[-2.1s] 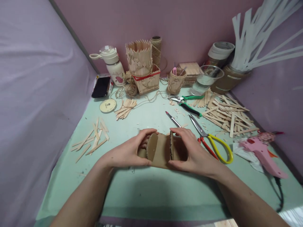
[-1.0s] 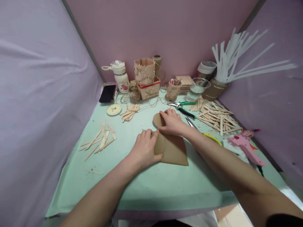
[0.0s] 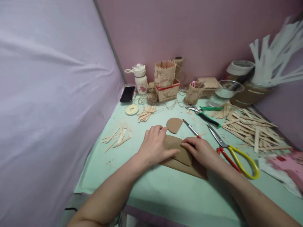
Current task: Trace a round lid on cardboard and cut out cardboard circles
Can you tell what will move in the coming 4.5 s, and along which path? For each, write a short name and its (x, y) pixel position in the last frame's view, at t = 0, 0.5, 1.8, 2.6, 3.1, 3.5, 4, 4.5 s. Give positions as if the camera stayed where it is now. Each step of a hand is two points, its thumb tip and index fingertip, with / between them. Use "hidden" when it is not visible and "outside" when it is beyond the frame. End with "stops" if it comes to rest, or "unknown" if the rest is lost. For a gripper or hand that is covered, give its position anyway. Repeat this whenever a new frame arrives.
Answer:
wooden craft stick: hidden hidden (179, 156) (179, 157) (178, 155) (180, 154) (188, 160) (173, 145)
left hand: (179, 151)/(170, 130) (110, 135)/(112, 133) (178, 155)/(177, 148) (178, 154)/(176, 152) (178, 153)/(177, 151) (181, 153)/(178, 150) (192, 157)/(187, 154) (178, 141)/(173, 141)
right hand: (182, 142)/(182, 147) (185, 141)/(183, 141) (187, 160)/(182, 143) (184, 160)/(180, 143) (184, 158)/(180, 142) (187, 152)/(183, 140) (191, 147)/(190, 146) (221, 145)/(221, 138)

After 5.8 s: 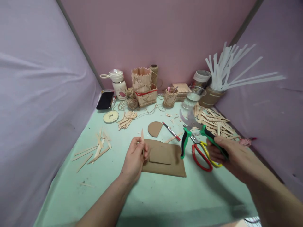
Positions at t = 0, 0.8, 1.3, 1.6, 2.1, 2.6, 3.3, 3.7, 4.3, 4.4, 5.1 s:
wooden craft stick: (143, 143) (146, 147) (147, 147) (153, 151) (163, 156) (161, 160) (165, 160) (163, 159) (156, 148) stops
green and black pruning shears: hidden (173, 134) (169, 132) (180, 130) (206, 134) (213, 138) (204, 141) (202, 141) (199, 142) (198, 142) (201, 139)
left hand: (145, 139)/(144, 144) (160, 151)/(159, 151) (160, 148)/(161, 146) unknown

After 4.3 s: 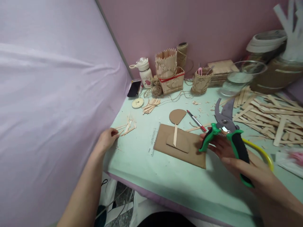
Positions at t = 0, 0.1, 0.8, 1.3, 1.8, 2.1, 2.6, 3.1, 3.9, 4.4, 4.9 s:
wooden craft stick: hidden hidden (187, 149) (186, 149) (182, 140) (185, 143) (186, 147) (189, 147) stops
left hand: (118, 133)/(117, 132) (118, 134)/(118, 133) (185, 152)/(192, 148) (183, 151)/(189, 147) (179, 139)/(183, 136) (184, 146)/(186, 144) (185, 154)/(186, 145) (188, 156)/(192, 146) (188, 159)/(193, 149) stops

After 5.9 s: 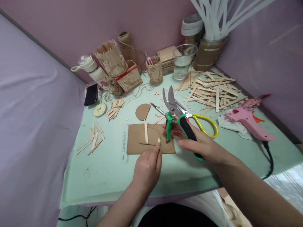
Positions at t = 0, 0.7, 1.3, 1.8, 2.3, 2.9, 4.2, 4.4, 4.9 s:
wooden craft stick: (159, 143) (158, 143) (148, 146) (149, 149) (156, 153) (157, 155) (168, 149) (156, 145) (146, 131)
green and black pruning shears: (175, 117) (175, 117) (178, 123) (180, 163) (172, 167) (173, 167) (208, 154) (187, 150) (165, 137)
left hand: (159, 152)/(161, 143) (158, 153)/(160, 143) (149, 150)/(150, 151) (150, 152)/(151, 153) (156, 157)/(160, 154) (156, 158)/(162, 152) (168, 152)/(172, 153) (158, 146)/(157, 151) (146, 135)/(147, 138)
right hand: (176, 141)/(166, 123) (176, 140)/(166, 118) (182, 152)/(171, 126) (185, 192)/(176, 154) (182, 203)/(167, 164) (186, 205)/(168, 162) (203, 181)/(201, 169) (189, 175)/(184, 162) (164, 161)/(160, 150)

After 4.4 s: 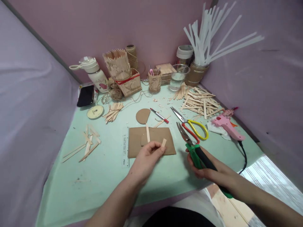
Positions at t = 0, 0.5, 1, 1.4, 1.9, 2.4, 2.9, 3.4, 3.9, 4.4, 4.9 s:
wooden craft stick: (163, 144) (151, 132) (140, 135) (148, 137) (149, 140) stops
green and black pruning shears: (192, 147) (172, 136) (163, 128) (162, 127) (164, 128) (163, 127) (164, 128) (164, 126) (164, 126) (165, 126) (173, 121)
left hand: (166, 145)/(164, 150) (152, 135)/(152, 139) (142, 132)/(140, 136) (150, 139)/(148, 132) (150, 148)/(151, 139) (149, 146)/(153, 139) (148, 146)/(153, 139) (149, 146)/(153, 139) (150, 146)/(154, 138) (151, 148)/(155, 138) (146, 147)/(155, 140)
right hand: (197, 167)/(189, 158) (174, 157)/(168, 149) (162, 143)/(158, 136) (163, 143)/(159, 137) (167, 143)/(160, 136) (168, 140)/(160, 135) (168, 142)/(161, 137) (168, 140)/(161, 135) (168, 140)/(161, 134) (168, 140)/(162, 134) (173, 140)/(170, 130)

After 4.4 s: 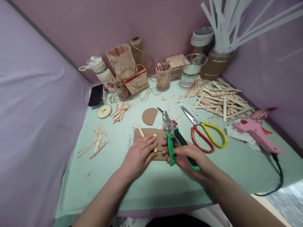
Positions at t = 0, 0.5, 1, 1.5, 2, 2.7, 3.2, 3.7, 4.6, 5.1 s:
rounded cardboard cutout with a flat edge: (158, 143) (158, 143) (158, 143) (158, 143) (158, 143) (158, 143) (144, 131) (140, 136) (146, 138) (151, 137)
wooden craft stick: (155, 143) (155, 143) (155, 143) (155, 145) (155, 143) (155, 143) (146, 133) (141, 140) hidden hidden
green and black pruning shears: (171, 131) (180, 126) (169, 137) (170, 139) (176, 140) (180, 145) (169, 150) (163, 155) (166, 154) (170, 154)
left hand: (156, 152)/(160, 142) (151, 151)/(160, 143) (153, 149)/(159, 144) (156, 142)/(156, 145) (156, 142)/(157, 134) (156, 144)/(155, 137) (144, 129)/(144, 126) (143, 137)/(143, 133) (150, 138)/(149, 132) (153, 137)/(152, 135)
right hand: (173, 149)/(167, 140) (179, 148)/(177, 135) (171, 162)/(166, 144) (172, 162)/(166, 146) (178, 163)/(171, 148) (184, 172)/(174, 153) (169, 172)/(169, 142) (170, 171)/(167, 146) (172, 168)/(168, 146) (174, 170)/(170, 153)

